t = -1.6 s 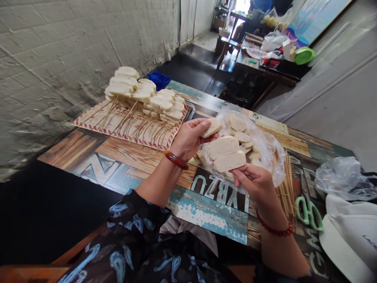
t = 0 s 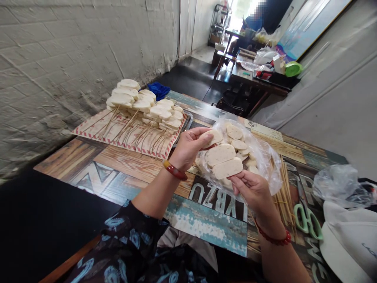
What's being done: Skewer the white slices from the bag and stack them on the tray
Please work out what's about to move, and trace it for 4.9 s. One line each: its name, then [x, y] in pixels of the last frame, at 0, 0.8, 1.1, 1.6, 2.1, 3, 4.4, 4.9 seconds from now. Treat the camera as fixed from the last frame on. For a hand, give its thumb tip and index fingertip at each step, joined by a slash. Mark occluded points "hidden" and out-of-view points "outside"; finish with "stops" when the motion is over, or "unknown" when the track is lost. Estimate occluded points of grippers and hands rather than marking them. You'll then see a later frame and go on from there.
bamboo skewer with white slices: [225, 163] [230, 164] [234, 166] [235, 167] [234, 169] [235, 170] [221, 157] [219, 157]
white oval slice: [213, 138] [214, 139] [217, 142] [219, 145] [220, 146] [222, 147] [213, 135] [212, 135]
left hand: [216, 135]/[215, 134] [218, 140]/[220, 131] [221, 143]/[224, 138] [224, 147]/[228, 140] [224, 148]/[229, 141] [224, 149]/[230, 143] [206, 128]/[210, 124] [217, 136]/[219, 134]
right hand: [231, 178]/[230, 187] [230, 174]/[230, 184] [231, 174]/[231, 185] [231, 175]/[232, 186] [229, 177]/[231, 189] [231, 178]/[234, 190] [226, 177]/[223, 179] [222, 175]/[220, 180]

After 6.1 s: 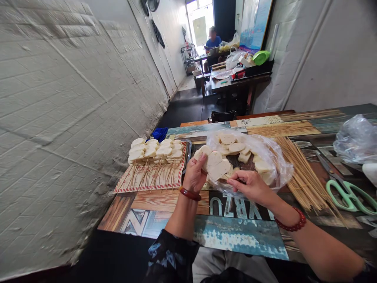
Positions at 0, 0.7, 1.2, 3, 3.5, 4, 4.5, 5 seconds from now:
bamboo skewer with white slices: [219, 167] [216, 167] [219, 169] [155, 153] [153, 148] stops
white oval slice: [203, 154] [201, 156] [205, 158] [158, 142] [155, 139] stops
right hand: [228, 180]/[230, 188] [227, 181]/[230, 188] [227, 182]/[230, 190] [145, 163]/[147, 166] [136, 178]/[132, 180] [218, 159]/[213, 157] [311, 160]/[308, 158] [311, 162]/[309, 162]

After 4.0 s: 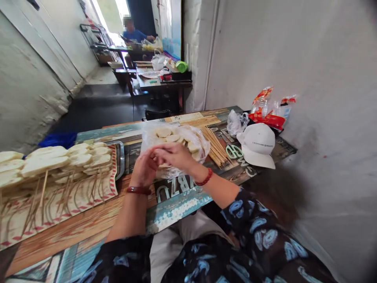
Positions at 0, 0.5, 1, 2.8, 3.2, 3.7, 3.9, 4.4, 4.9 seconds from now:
clear plastic bag of slices: [176, 143] [176, 143] [176, 143] [170, 154] [171, 152] [177, 150] stops
bamboo skewer: hidden hidden [216, 138] [190, 125] [167, 118] [197, 151] [193, 150] [192, 150] [187, 130]
white oval slice: hidden hidden hidden [176, 171] [176, 171] [176, 171] [175, 170] [175, 172] [159, 155]
left hand: [153, 147]/[158, 147] [171, 171]/[173, 164] [170, 173]/[171, 166] [130, 160]/[124, 152] [167, 162]/[173, 154] [171, 166]/[166, 154] [178, 172]/[174, 160] [176, 169]/[172, 165] [158, 155]/[155, 148]
right hand: [153, 150]/[148, 151] [218, 141]/[218, 140] [218, 142]/[218, 143] [192, 135]/[194, 133] [173, 139]/[166, 135] [189, 142]/[186, 142] [186, 146]/[183, 147] [184, 155]/[185, 154] [189, 135]/[183, 139]

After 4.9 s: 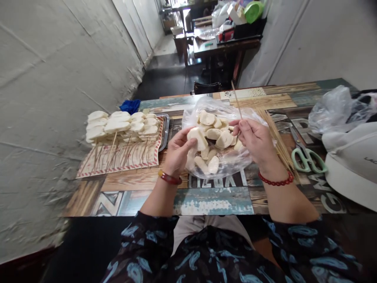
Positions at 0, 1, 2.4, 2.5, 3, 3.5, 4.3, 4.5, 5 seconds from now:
bamboo skewer: [240, 112] [244, 121] [212, 163] [212, 163] [212, 162] [213, 163] [211, 156] [209, 155] [206, 151]
white oval slice: [197, 139] [195, 138] [186, 134] [186, 135] [186, 135] [185, 135] [188, 134] stops
left hand: [196, 139]/[194, 129] [195, 137]/[195, 133] [185, 133]/[189, 130] [185, 133]/[189, 130] [185, 133]/[189, 130] [184, 133]/[188, 130] [188, 135]/[188, 128] [187, 136]/[189, 128] [189, 139]/[192, 129]
right hand: [243, 120]/[231, 123] [238, 133]/[230, 130] [208, 159]/[199, 159] [208, 159]/[199, 157] [209, 158]/[199, 156] [209, 160]/[199, 157] [209, 156]/[200, 155] stops

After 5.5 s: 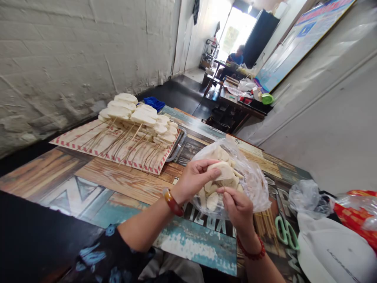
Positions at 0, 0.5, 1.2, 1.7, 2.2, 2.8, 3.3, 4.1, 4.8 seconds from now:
bamboo skewer: [224, 189] [229, 193] hidden hidden [216, 189] [223, 186] [262, 175] [255, 174] [249, 174]
white oval slice: [221, 171] [225, 179] [230, 187] [230, 189] [215, 169] [222, 173] [266, 162] [258, 161] [251, 161]
left hand: [223, 172]/[225, 164] [227, 180]/[230, 174] [233, 186]/[238, 183] [232, 187]/[237, 185] [221, 168]/[220, 167] [223, 165]/[221, 161] [224, 181]/[222, 180] [214, 167]/[217, 158] [218, 160]/[214, 160]
right hand: [225, 193]/[217, 192] [226, 196]/[219, 196] [229, 203]/[224, 212] [228, 202]/[224, 213] [219, 192]/[211, 197] [227, 188]/[219, 196] [263, 176]/[252, 175] [257, 176]/[245, 175] [250, 177]/[241, 176]

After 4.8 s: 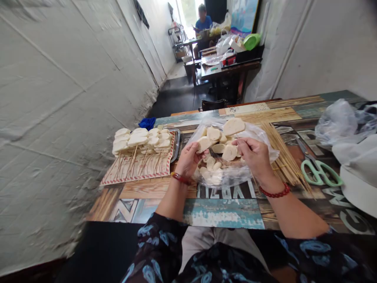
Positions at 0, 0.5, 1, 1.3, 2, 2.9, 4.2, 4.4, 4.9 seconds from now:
bamboo skewer: [238, 139] [218, 165] [218, 164] stops
white oval slice: [234, 127] [211, 155] stops
white oval slice: [204, 144] [192, 142] [192, 144] [191, 144] [190, 144] [193, 145] stops
left hand: [201, 142]/[203, 143] [190, 141]/[190, 136] [182, 137]/[192, 138] [183, 137]/[192, 139] [183, 138]/[191, 139] [191, 143]/[194, 139] [194, 144]/[199, 142] [190, 144]/[194, 141] [194, 145]/[197, 142]
right hand: [238, 142]/[232, 145] [218, 166]/[216, 174] [218, 167]/[216, 174] [218, 166]/[217, 173] stops

